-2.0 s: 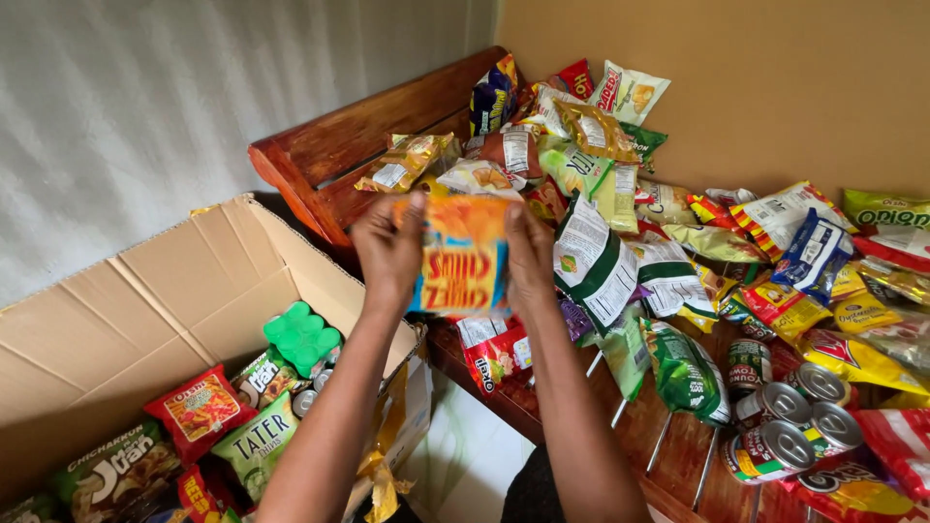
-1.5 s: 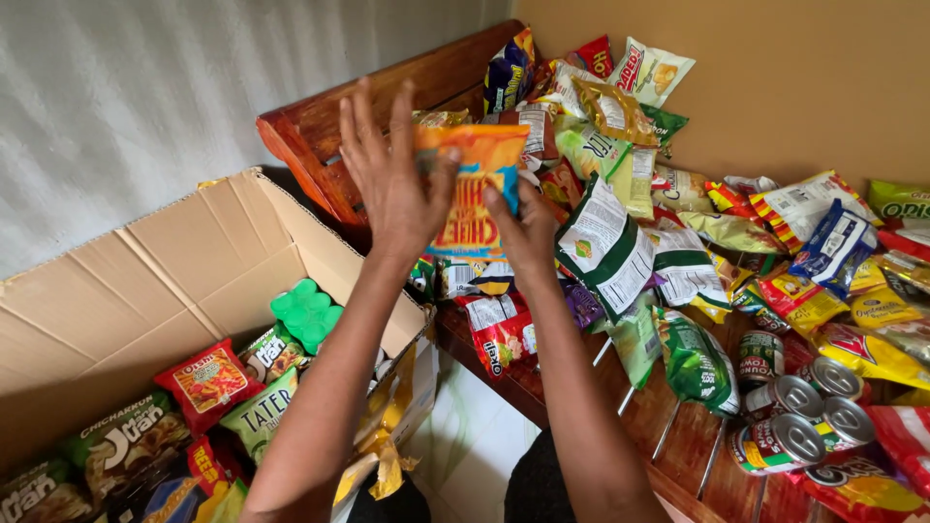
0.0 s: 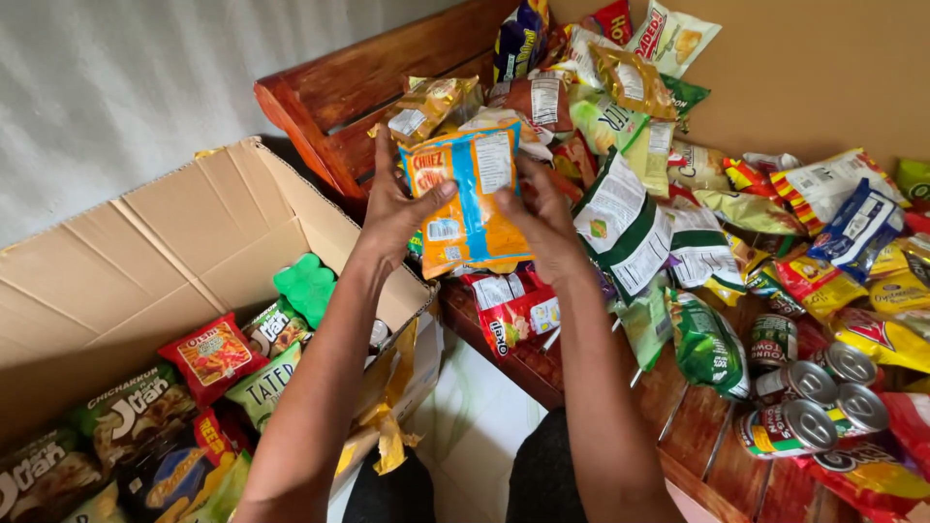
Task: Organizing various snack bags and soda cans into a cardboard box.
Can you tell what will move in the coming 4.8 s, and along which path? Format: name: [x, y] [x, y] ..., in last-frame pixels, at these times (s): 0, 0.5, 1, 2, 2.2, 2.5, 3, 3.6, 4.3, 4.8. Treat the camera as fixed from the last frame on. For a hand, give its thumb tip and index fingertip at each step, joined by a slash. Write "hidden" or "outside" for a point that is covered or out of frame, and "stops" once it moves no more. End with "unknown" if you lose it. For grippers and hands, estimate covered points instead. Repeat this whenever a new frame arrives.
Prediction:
blue and orange Cheez on Chips bag: [468, 200] [485, 182] [520, 171] [484, 223] [482, 218] [469, 198] [463, 170] [469, 165] [484, 194] [481, 218]
left hand: [451, 180]/[390, 128] [459, 186]/[463, 172] [502, 228]/[495, 165] [472, 199]/[476, 175] [477, 204]/[470, 179] [455, 186]/[452, 161] [452, 187]/[451, 164] [462, 188]/[456, 157] [460, 195]/[464, 171] [459, 199]/[476, 198]
right hand: [507, 181]/[496, 163] [515, 170]/[513, 152] [505, 178]/[541, 119] [535, 173]/[528, 170] [543, 167]/[538, 161] [493, 185]/[499, 156] [493, 186]/[515, 149] [478, 189]/[535, 135] [494, 205]/[492, 177] [516, 180]/[509, 178]

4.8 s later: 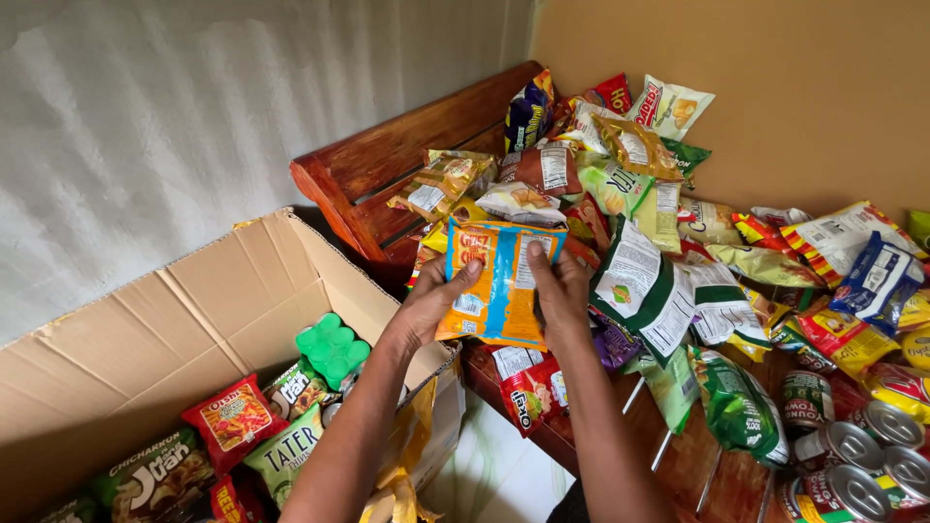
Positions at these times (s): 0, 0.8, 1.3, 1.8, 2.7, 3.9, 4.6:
blue and orange Cheez on Chips bag: [500, 282] [503, 287] [499, 287] [500, 288] [515, 258] [500, 263] [489, 262]
left hand: [479, 264]/[495, 262] [482, 270]/[496, 261] [477, 262]/[494, 261] [476, 261]/[494, 260] [433, 239]/[454, 214] [436, 236]/[442, 255] [424, 237]/[433, 258]
right hand: [533, 247]/[525, 244] [545, 245]/[531, 246] [543, 242]/[535, 245] [540, 243]/[530, 241] [529, 286]/[512, 246] [566, 243]/[554, 257] [567, 245]/[553, 254]

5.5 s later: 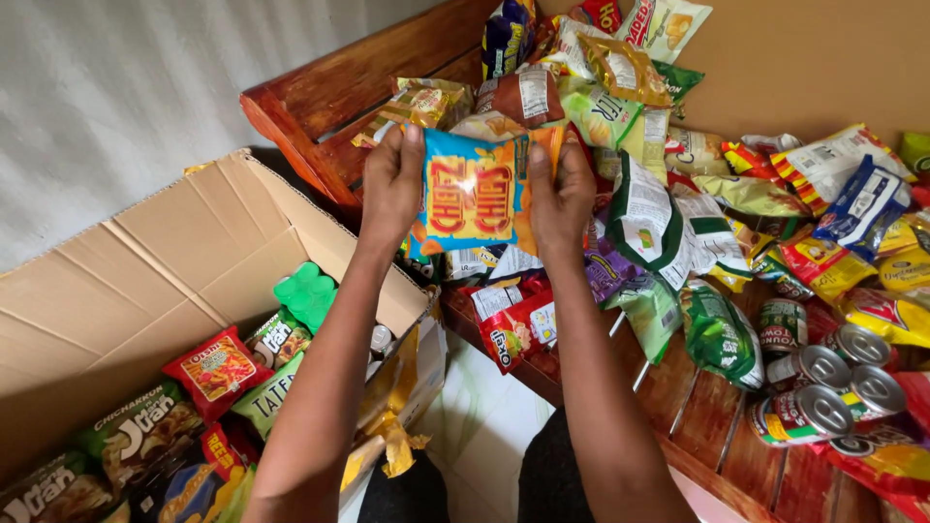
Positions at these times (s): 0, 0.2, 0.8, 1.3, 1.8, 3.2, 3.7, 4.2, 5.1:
blue and orange Cheez on Chips bag: [480, 190] [481, 188] [444, 125] [305, 152] [99, 261] [269, 397] [265, 410] stops
red and yellow Ri-Chee snack bag: [562, 195] [562, 195] [562, 195] [562, 195] [562, 195] [562, 195] [562, 195] [562, 195] [551, 178]
left hand: [414, 129]/[406, 165] [412, 121]/[423, 151] [416, 132]/[366, 78] [303, 173]/[226, 99] [105, 272]/[11, 229] [269, 407]/[226, 387] [205, 314]/[171, 288] [365, 153]/[345, 92] [522, 200]/[537, 149]
right hand: [538, 149]/[534, 157] [551, 144]/[542, 171] [553, 126]/[566, 91] [391, 148]/[397, 98] [193, 230]/[180, 187] [285, 392]/[286, 376] [232, 302]/[234, 277] [373, 146]/[354, 99] [575, 195]/[578, 155]

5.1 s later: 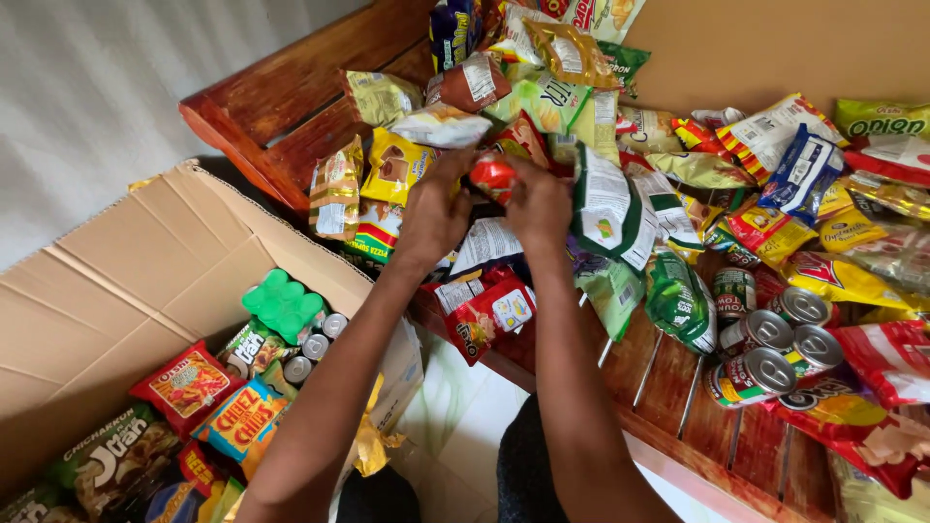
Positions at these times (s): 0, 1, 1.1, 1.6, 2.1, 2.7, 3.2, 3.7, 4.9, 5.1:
red and yellow Ri-Chee snack bag: [493, 176] [507, 194] [496, 205] [498, 208] [487, 184] [484, 178] [494, 181] stops
left hand: [461, 198]/[469, 151] [470, 200]/[465, 162] [473, 177]/[466, 144] [495, 159]/[498, 162] [453, 126]/[461, 131] [479, 90]/[458, 100] [434, 95]/[434, 126] [399, 110]/[424, 134] [476, 163]/[485, 145] [474, 165]/[486, 147]
right hand: [511, 189]/[510, 153] [547, 167]/[550, 156] [544, 169]/[547, 160] [541, 167]/[540, 163] [536, 172]/[529, 154] [537, 172]/[531, 157] [568, 161]/[559, 171] [584, 155]/[571, 163] [547, 156]/[535, 154] [545, 158]/[534, 155]

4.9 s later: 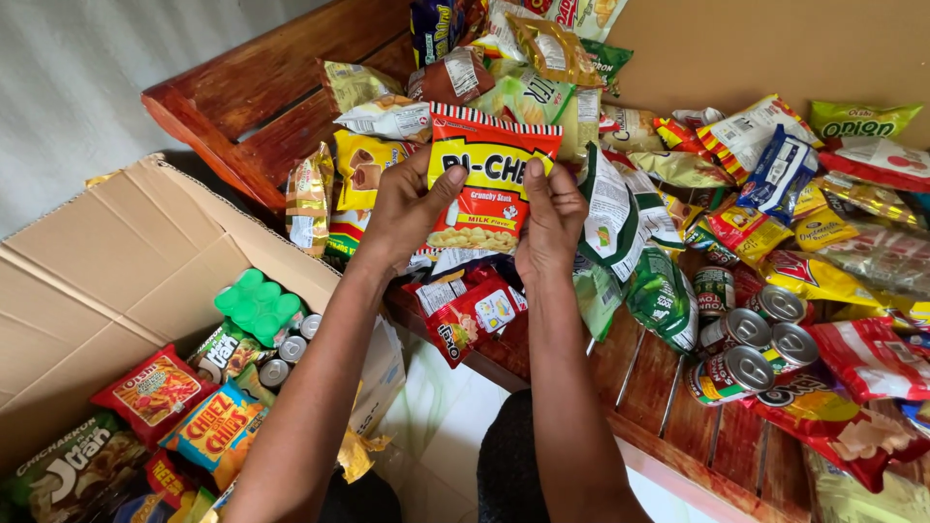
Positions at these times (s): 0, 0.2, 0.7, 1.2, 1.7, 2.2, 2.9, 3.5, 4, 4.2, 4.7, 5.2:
red and yellow Ri-Chee snack bag: [487, 180] [485, 187] [494, 150] [480, 200] [481, 214] [462, 161] [464, 160] [456, 156] [466, 156] [450, 163] [453, 165] [429, 209]
left hand: [464, 171]/[474, 152] [463, 174]/[475, 155] [480, 173]/[471, 143] [456, 139]/[464, 138] [448, 141]/[460, 146] [373, 111]/[360, 84] [390, 76]/[393, 118] [381, 98]/[382, 137] [388, 107]/[403, 128] [378, 121]/[392, 115] [391, 115]/[401, 128] [391, 84]/[392, 118]
right hand: [537, 164]/[524, 162] [534, 166]/[523, 163] [503, 190]/[514, 138] [534, 172]/[521, 158] [548, 163]/[520, 174] [501, 185]/[504, 157] [540, 181]/[522, 175] [520, 186]/[500, 192] [538, 172]/[521, 161] [539, 175]/[541, 155] [527, 183]/[532, 192] [505, 212]/[500, 208]

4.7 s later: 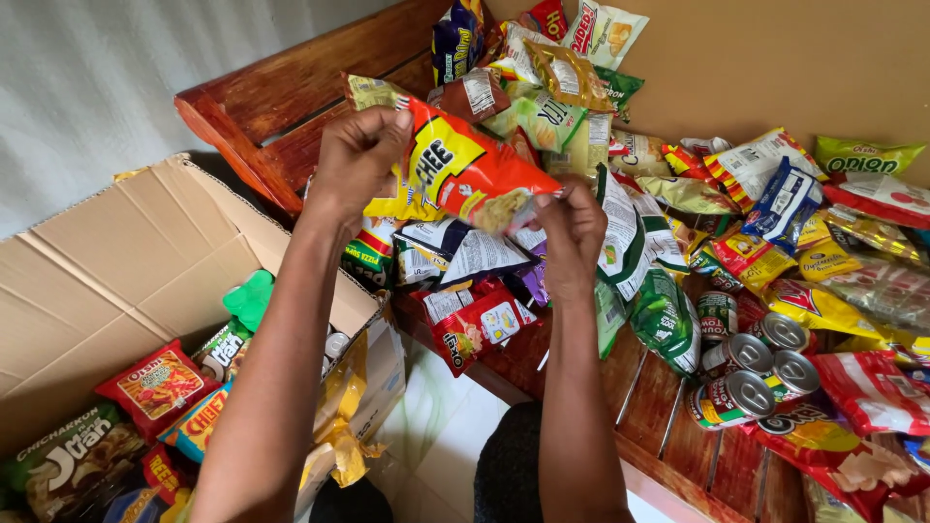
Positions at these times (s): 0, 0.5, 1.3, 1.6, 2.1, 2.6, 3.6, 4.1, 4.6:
red and yellow Ri-Chee snack bag: [468, 171] [443, 214] [461, 180] [468, 187] [457, 185] [479, 215] [341, 153] [59, 243] [83, 339]
left hand: [411, 120]/[419, 133] [412, 90]/[411, 123] [392, 83]/[406, 116] [391, 118]/[408, 149] [392, 110]/[388, 137] [465, 131]/[462, 129] [309, 177]/[219, 99] [17, 258]/outside [61, 342]/outside
right hand: [539, 193]/[544, 201] [517, 219]/[512, 216] [533, 178]/[528, 186] [546, 180]/[550, 188] [536, 177]/[545, 185] [487, 221]/[498, 185] [369, 162]/[390, 123] [83, 222]/[104, 199] [77, 320]/[114, 287]

